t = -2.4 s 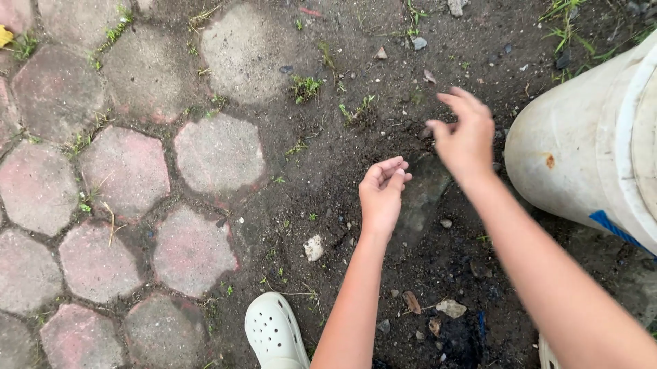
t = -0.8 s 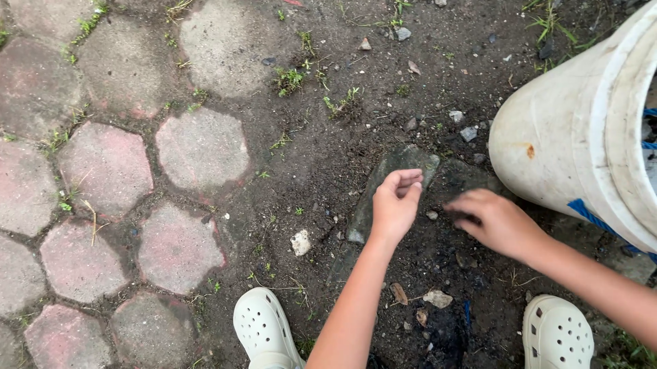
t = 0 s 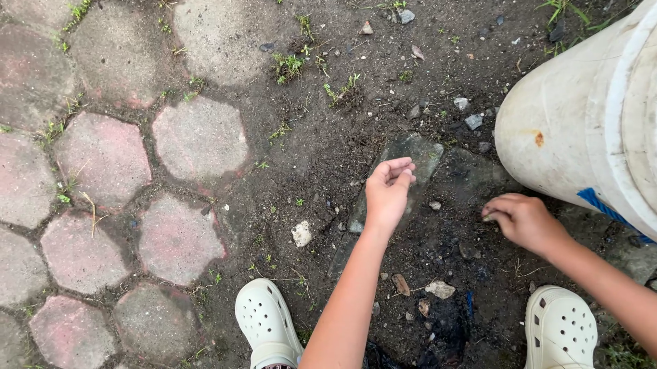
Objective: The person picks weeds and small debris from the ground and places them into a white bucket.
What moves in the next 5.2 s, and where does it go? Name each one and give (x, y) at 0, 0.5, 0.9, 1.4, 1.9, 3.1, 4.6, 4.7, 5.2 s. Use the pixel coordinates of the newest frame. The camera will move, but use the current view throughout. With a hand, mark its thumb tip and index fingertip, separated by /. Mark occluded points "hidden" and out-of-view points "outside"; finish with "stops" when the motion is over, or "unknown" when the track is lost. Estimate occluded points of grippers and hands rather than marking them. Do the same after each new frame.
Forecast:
left hand: (408, 171)/(410, 160) (406, 168)/(409, 157) (404, 167)/(406, 156) (409, 171)/(411, 160) (407, 168)/(409, 157) (341, 303)/(335, 266) outside outside outside
right hand: (491, 215)/(484, 212) (503, 220)/(496, 217) (472, 205)/(488, 144) (486, 225)/(482, 218) (471, 210)/(462, 203) (449, 338)/(437, 273) outside outside outside

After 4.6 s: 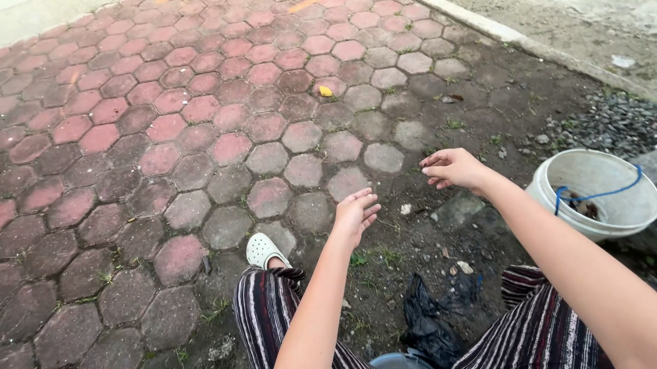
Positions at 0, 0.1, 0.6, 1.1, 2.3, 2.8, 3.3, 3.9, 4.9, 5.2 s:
leafy green weed: (358, 259) (358, 259) (358, 259) (358, 259) (369, 244) (370, 257) (395, 254) (385, 179) (377, 179) (377, 179)
thin green grass tuft: (391, 258) (391, 258) (391, 258) (391, 258) (391, 258) (391, 258) (391, 258) (391, 258) (405, 254) (404, 253)
left hand: (371, 196)/(370, 190) (372, 198)/(372, 191) (366, 201)/(365, 195) (363, 224)/(362, 222) (359, 267)/(357, 261) (358, 277)/(359, 280) (402, 277)/(404, 279) (391, 198)/(382, 189) (409, 254)/(403, 261) (407, 257)/(401, 249)
right hand: (427, 170)/(422, 166) (429, 174)/(424, 170) (415, 176)/(410, 174) (406, 222)/(403, 220) (383, 260)/(381, 258) (382, 269)/(382, 267) (403, 263)/(402, 261) (402, 209)/(411, 192) (411, 264)/(413, 267) (409, 265)/(410, 266)

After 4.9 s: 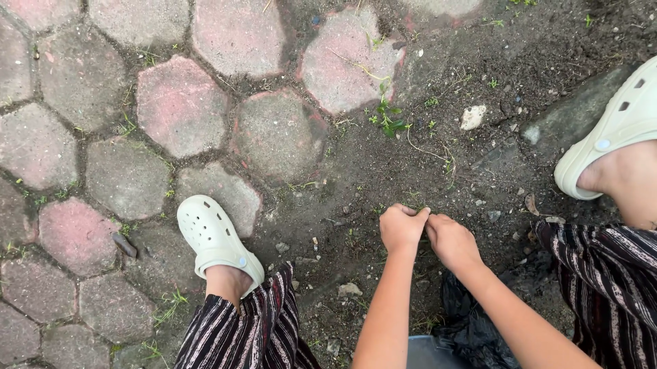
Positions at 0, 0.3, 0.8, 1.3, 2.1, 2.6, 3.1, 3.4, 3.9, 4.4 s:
thin green grass tuft: (419, 208) (418, 205) (420, 212) (415, 217) (410, 211) (417, 110) outside stops
left hand: (427, 210)/(414, 216) (421, 213)/(413, 194) (413, 214)/(415, 211) (413, 219)/(413, 214) (415, 225)/(417, 220) (422, 133)/(424, 126) (378, 166)/(384, 153) (386, 172)/(392, 161) (375, 196)/(387, 174) (387, 179)/(391, 182)
right hand: (428, 226)/(431, 225) (424, 226)/(425, 222) (427, 202)/(420, 221) (415, 207)/(413, 214) (412, 205)/(412, 215) (413, 105)/(420, 114) (429, 143)/(444, 147) (433, 147)/(437, 153) (415, 125)/(435, 65) (423, 177)/(418, 167)

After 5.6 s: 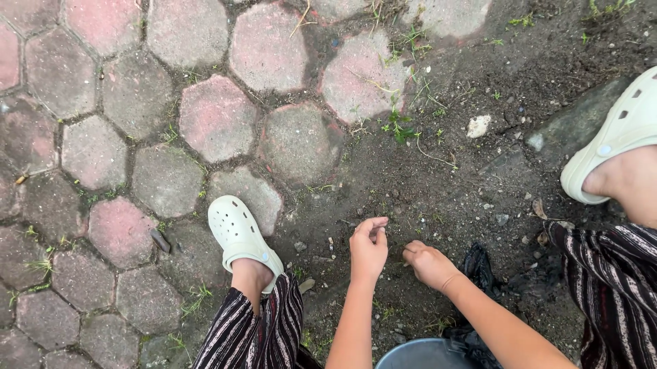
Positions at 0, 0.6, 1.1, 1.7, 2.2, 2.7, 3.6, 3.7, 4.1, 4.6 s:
small grass clump with soil: (409, 262) (418, 256) (441, 112) hidden hidden hidden hidden hidden hidden hidden
left hand: (380, 229)/(385, 219) (371, 228)/(374, 222) (371, 207)/(377, 199) (359, 237)/(361, 236) (375, 217)/(377, 223) (428, 129)/(415, 100) (406, 121)/(398, 99) (424, 109)/(407, 85) outside unknown
right hand: (415, 263)/(406, 257) (423, 254)/(419, 255) (428, 137)/(452, 94) (410, 215)/(406, 209) (425, 255)/(425, 251) (427, 277)/(426, 276) (463, 41)/outside (470, 30)/outside (552, 4)/outside unknown

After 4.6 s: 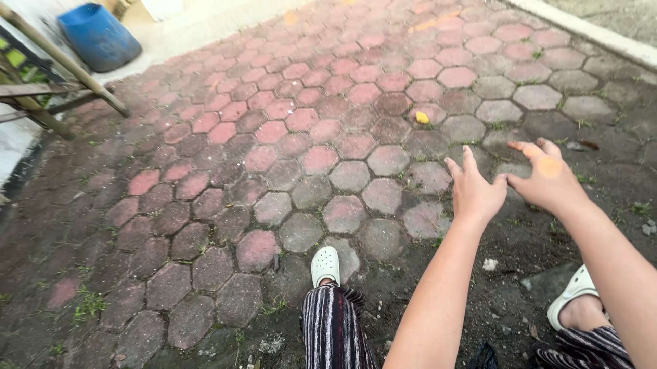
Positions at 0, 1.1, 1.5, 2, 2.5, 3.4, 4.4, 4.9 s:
small weed with muddy roots: hidden hidden hidden hidden hidden (337, 259) (341, 255) (352, 229)
left hand: (505, 176)/(459, 146) (343, 200)/(328, 184) (302, 225)/(286, 209) (290, 226)/(276, 213) (300, 224)/(294, 216) (319, 254)/(318, 249) (333, 264)/(331, 260) (328, 264)/(330, 261)
right hand: (505, 179)/(511, 142) (360, 181)/(364, 161) (324, 198)/(327, 182) (333, 194)/(336, 187) (342, 222)/(344, 219) (338, 257)/(337, 255) (344, 254)/(339, 252) (349, 236)/(348, 228)

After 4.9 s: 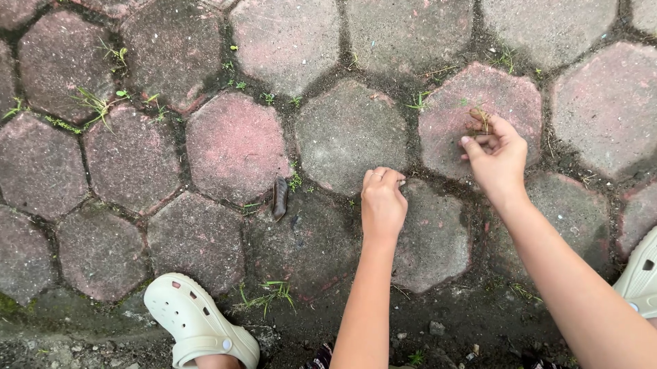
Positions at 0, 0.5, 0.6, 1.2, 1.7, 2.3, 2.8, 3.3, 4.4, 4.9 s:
left hand: (393, 181)/(400, 178) (397, 180)/(399, 177) (393, 182)/(397, 177) (411, 173)/(414, 166) (386, 157)/(382, 133) (385, 155)/(389, 146) (395, 155)/(399, 145) (393, 156)/(396, 147) (383, 172)/(389, 161) (392, 186)/(401, 177)
right hand: (464, 138)/(468, 115) (409, 188)/(409, 166) (405, 187)/(406, 176) (428, 175)/(423, 170) (411, 105)/(420, 93) (418, 97)/(419, 94) (419, 119)/(422, 106) (505, 69)/(515, 60) (420, 251)/(415, 242) (421, 363)/(414, 361)

